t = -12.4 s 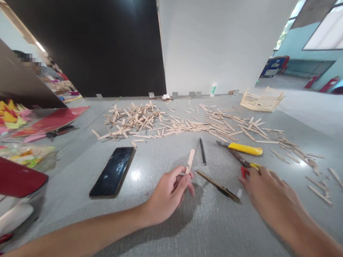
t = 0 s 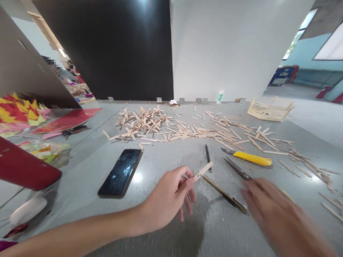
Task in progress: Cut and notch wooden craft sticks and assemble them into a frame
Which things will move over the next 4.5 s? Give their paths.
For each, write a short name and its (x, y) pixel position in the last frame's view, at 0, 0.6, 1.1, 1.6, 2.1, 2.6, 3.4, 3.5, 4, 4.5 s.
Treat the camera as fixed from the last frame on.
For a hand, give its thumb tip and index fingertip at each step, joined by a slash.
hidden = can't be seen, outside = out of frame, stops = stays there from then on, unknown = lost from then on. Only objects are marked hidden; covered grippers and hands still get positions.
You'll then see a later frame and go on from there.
slim metal craft knife: (225, 195) (217, 194) (213, 192) (213, 193) (216, 192) (213, 193) (215, 196) stops
left hand: (196, 178)/(193, 187) (197, 186)/(193, 203) (196, 187)/(192, 202) stops

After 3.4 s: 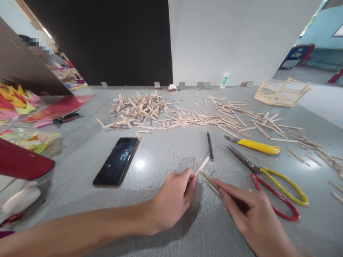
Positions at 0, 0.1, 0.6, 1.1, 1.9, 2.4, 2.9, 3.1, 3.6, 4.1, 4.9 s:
notched wooden craft stick: (199, 170) (200, 170) (199, 170) (200, 170) (197, 164) (199, 165) (199, 166) (200, 164) stops
slim metal craft knife: (220, 191) (221, 190) (221, 190) (221, 193) (218, 189) (218, 187) (218, 189) (218, 189) (228, 188) (229, 187) (225, 190)
left hand: (197, 179)/(191, 190) (197, 179)/(191, 190) (196, 180)/(191, 191) (196, 180)/(190, 191) (200, 172)/(195, 188) (199, 172)/(196, 190) (200, 172)/(200, 187) (200, 170)/(199, 186) (193, 168)/(193, 178) (195, 165)/(188, 182) (197, 167)/(196, 181)
right hand: (221, 191)/(208, 182) (222, 191)/(209, 182) (220, 192)/(208, 182) (219, 194)/(206, 181) (221, 194)/(206, 179) (222, 191)/(208, 179) (223, 195)/(208, 180) (224, 195)/(209, 177) (230, 193)/(218, 176) (230, 190)/(218, 174) (228, 194)/(214, 179)

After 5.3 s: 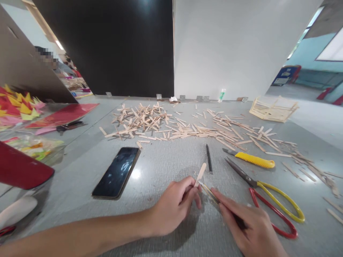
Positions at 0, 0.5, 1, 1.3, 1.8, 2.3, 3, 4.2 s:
notched wooden craft stick: (199, 178) (198, 180) (201, 181) (201, 182) (200, 179) (198, 180) (201, 185) (205, 187)
left hand: (199, 188)/(198, 201) (199, 189)/(194, 207) (200, 187)/(197, 207) (200, 188)/(198, 206) (200, 188)/(198, 202) (199, 188)/(199, 205) (196, 183)/(191, 201) (197, 190)/(201, 208)
right hand: (223, 207)/(210, 191) (220, 208)/(205, 193) (220, 199)/(209, 194) (220, 197)/(207, 193) (221, 197)/(209, 191) (218, 206)/(205, 192) (224, 199)/(212, 190) (223, 203)/(210, 192)

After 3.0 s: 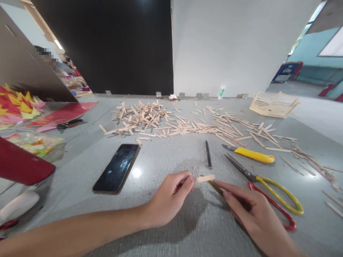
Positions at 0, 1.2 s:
left hand: (195, 177)/(191, 195) (195, 181)/(199, 199)

